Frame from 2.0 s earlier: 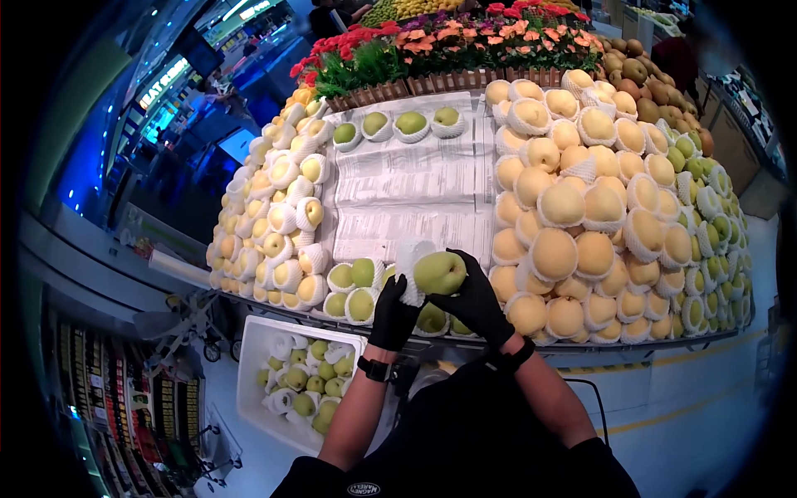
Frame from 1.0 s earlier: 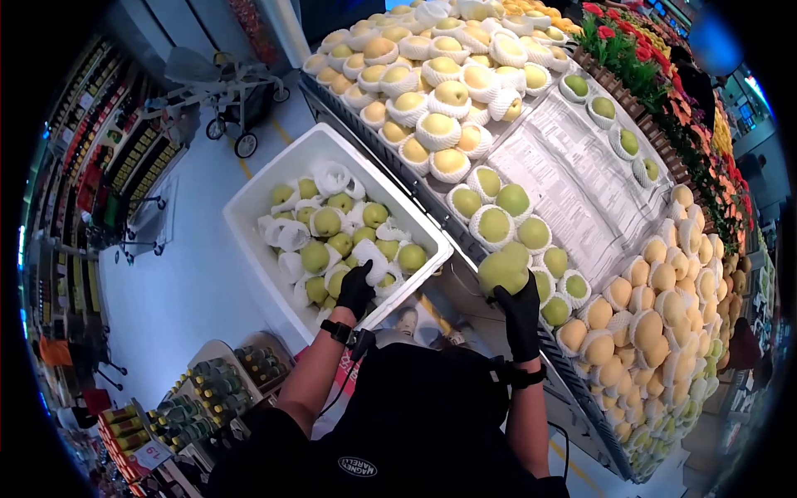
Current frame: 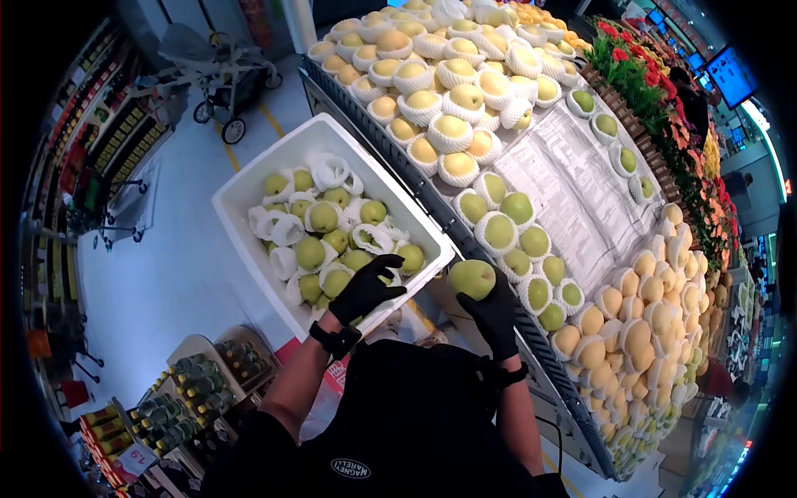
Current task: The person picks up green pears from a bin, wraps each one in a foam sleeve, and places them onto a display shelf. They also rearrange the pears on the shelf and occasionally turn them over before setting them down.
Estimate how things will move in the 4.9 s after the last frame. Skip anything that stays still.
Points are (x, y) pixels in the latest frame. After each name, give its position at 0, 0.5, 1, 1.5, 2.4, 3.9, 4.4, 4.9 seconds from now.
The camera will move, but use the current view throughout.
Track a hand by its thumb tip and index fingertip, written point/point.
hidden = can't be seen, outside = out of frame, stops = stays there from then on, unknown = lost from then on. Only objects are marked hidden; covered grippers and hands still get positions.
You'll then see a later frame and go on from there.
green pear: (472, 279) (448, 273) (372, 237) stops
left hand: (403, 293)/(399, 260) (453, 296)/(443, 252) (376, 250)/(370, 224) (369, 230)/(356, 213) (422, 261)/(424, 260) (631, 215)/(632, 198) (646, 207)/(638, 177) (649, 208)/(643, 185)
right hand: (459, 297)/(482, 270) (443, 294)/(466, 261) (480, 300)/(498, 275) (491, 302)/(491, 297) (520, 298)/(514, 300) (598, 308)/(596, 300) (608, 318)/(605, 309) (603, 317)/(602, 306)

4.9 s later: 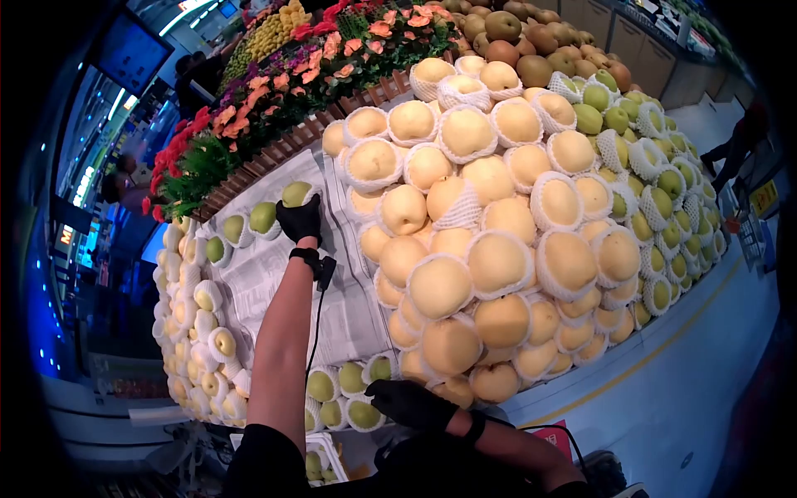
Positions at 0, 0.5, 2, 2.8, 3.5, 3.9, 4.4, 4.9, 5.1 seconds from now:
green pear: (296, 195) (291, 289) (301, 454) (303, 447) (288, 431) (271, 422) (273, 465) outside outside
white foam sleeve: (308, 202) (301, 304) (294, 423) (295, 414) (285, 399) (310, 403) (310, 423) (280, 473) (284, 483)
left hand: (318, 193)/(289, 199) (314, 303)/(267, 276) (296, 449)/(280, 433) (293, 443)/(276, 421) (311, 435)/(270, 419) (299, 433)/(283, 421) (292, 469)/(283, 461) outside outside
right hand: (377, 403)/(370, 391) (352, 393)/(355, 369) (308, 461)/(302, 422) (311, 460)/(302, 411) (314, 438)/(293, 403) (316, 406)/(309, 386) (303, 418)/(307, 411) (272, 471)/(272, 463) (277, 483)/(276, 473)

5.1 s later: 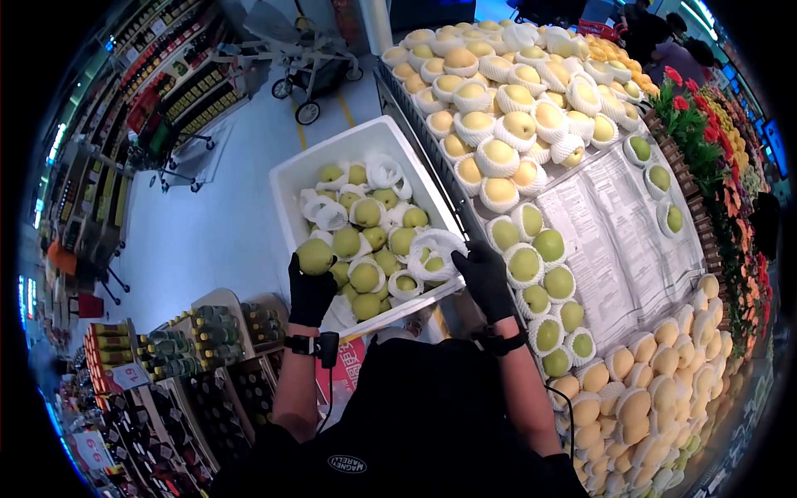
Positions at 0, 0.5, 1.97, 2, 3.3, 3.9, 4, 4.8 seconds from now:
green pear: (314, 256) (348, 248) (395, 239) stops
white foam sleeve: (436, 254) (423, 270) hidden hidden hidden hidden hidden hidden
left hand: (325, 268)/(322, 252) (350, 269)/(347, 246) (428, 250)/(431, 250) (435, 250)/(439, 248) (594, 271)/(598, 262) (654, 238)/(654, 215) (660, 239)/(660, 208) (671, 237)/(673, 215)
right hand: (454, 255)/(462, 249) (477, 281)/(479, 267) (549, 312)/(545, 317) (552, 313)/(547, 317) (589, 365)/(582, 360) (594, 354)/(587, 350) (593, 352)/(586, 347) (584, 365)/(579, 361)

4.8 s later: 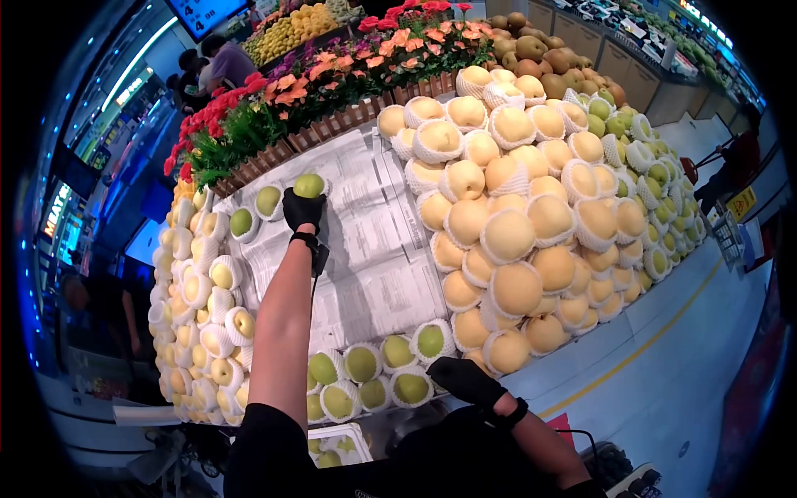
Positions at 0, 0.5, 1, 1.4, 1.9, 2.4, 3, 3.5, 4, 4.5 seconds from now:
green pear: (308, 187) (320, 229) (389, 318) (418, 333) (411, 349) (407, 351) (421, 351) (428, 337) (429, 340) (406, 361)
white foam sleeve: (319, 193) (336, 234) (396, 336) (395, 324) (390, 355) (381, 361) (358, 350) (369, 360) (361, 378) (331, 444)
left hand: (324, 195)/(301, 191) (341, 241)/(304, 231) (413, 332)/(358, 317) (398, 355)/(372, 335) (381, 362)/(398, 341) (404, 368)/(388, 338) (381, 364)/(370, 345) (388, 373)/(382, 364) (381, 386)/(371, 371) (358, 446)/(338, 437)
right hand: (433, 375)/(432, 372) (429, 358)/(424, 349) (404, 346)/(416, 301) (412, 352)/(424, 303) (411, 376)/(415, 322) (411, 388)/(410, 323) (425, 379)/(422, 323) (438, 351)/(430, 325) (436, 356)/(429, 327) (416, 365)/(407, 353)

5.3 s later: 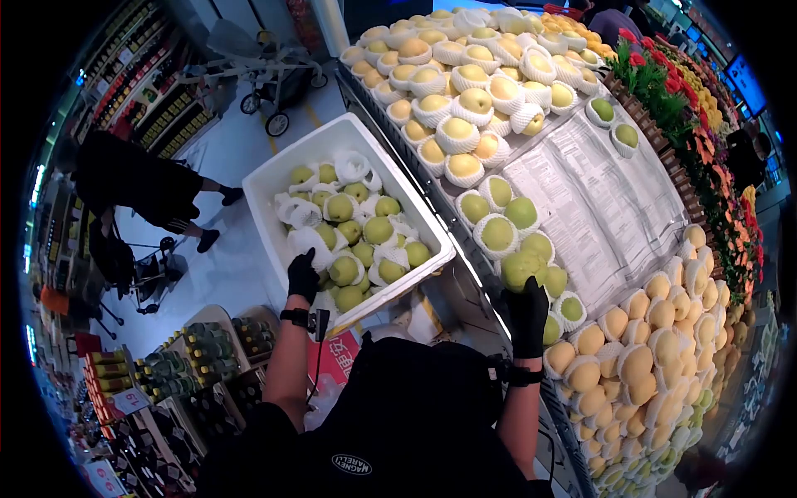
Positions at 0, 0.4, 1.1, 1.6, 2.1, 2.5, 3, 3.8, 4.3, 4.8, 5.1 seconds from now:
green pear: (523, 270) (496, 268) (477, 263) (461, 264) (406, 258) (363, 236) (349, 225) (351, 228) hidden hidden hidden
white foam sleeve: (309, 247) (266, 208) (322, 222) (335, 222) (335, 222) (335, 222) hidden hidden hidden hidden hidden
left hand: (317, 271)/(314, 251) (268, 213)/(267, 220) (328, 229)/(327, 236) (321, 242)/(322, 236) (389, 287)/(381, 235) (371, 252)/(358, 224) (359, 240)/(342, 218) (344, 223)/(344, 222) (419, 204)/(418, 202) (517, 209)/(518, 202) (550, 203)/(551, 196)
right hand: (534, 279)/(518, 272) (503, 275)/(490, 272) (478, 272)/(472, 268) (465, 269)/(459, 267) (398, 269)/(418, 253) (396, 266)/(410, 251) (434, 285)/(440, 274) (494, 278)/(489, 279) (548, 297)/(545, 292) (574, 316)/(570, 309) (579, 314)/(572, 310)

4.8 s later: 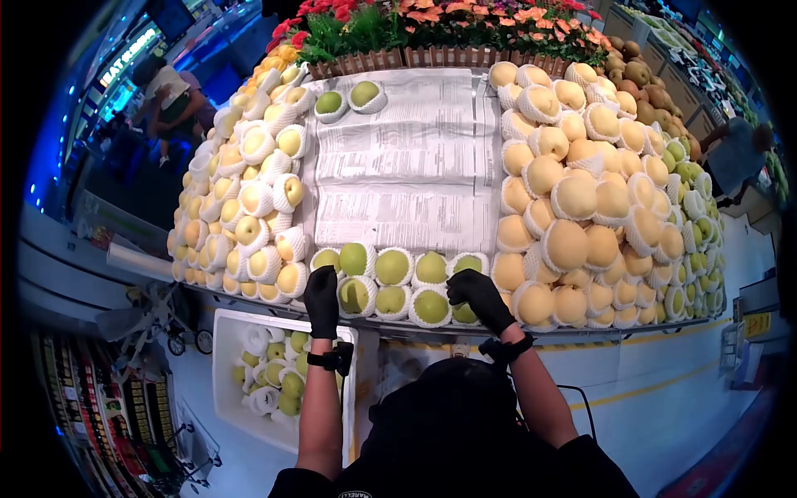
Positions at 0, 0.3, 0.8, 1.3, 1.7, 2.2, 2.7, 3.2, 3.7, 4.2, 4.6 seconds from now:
green pear in foam sleeve: (365, 96) (365, 96) (365, 96) (365, 96) (368, 94) (371, 97) (384, 178) (419, 235) (451, 233) (444, 241) (448, 233)
left hand: (332, 275)/(330, 267) (346, 241)/(343, 233) (353, 178)/(333, 164) (373, 118)/(345, 94) (378, 106)/(354, 84) (375, 108)/(363, 88) (391, 199)/(373, 161) (423, 260)/(409, 211) (433, 257)/(421, 217) (426, 264)/(418, 222) (446, 268)/(427, 229)
right hand: (458, 288)/(451, 285) (463, 279)/(455, 282) (451, 277)/(446, 272) (458, 269)/(454, 262) (465, 279)/(464, 275) (461, 270)/(458, 266) (440, 247)/(440, 244) (437, 251)/(448, 221) (453, 248)/(472, 221) (448, 252)/(461, 220) (453, 241)/(466, 221)

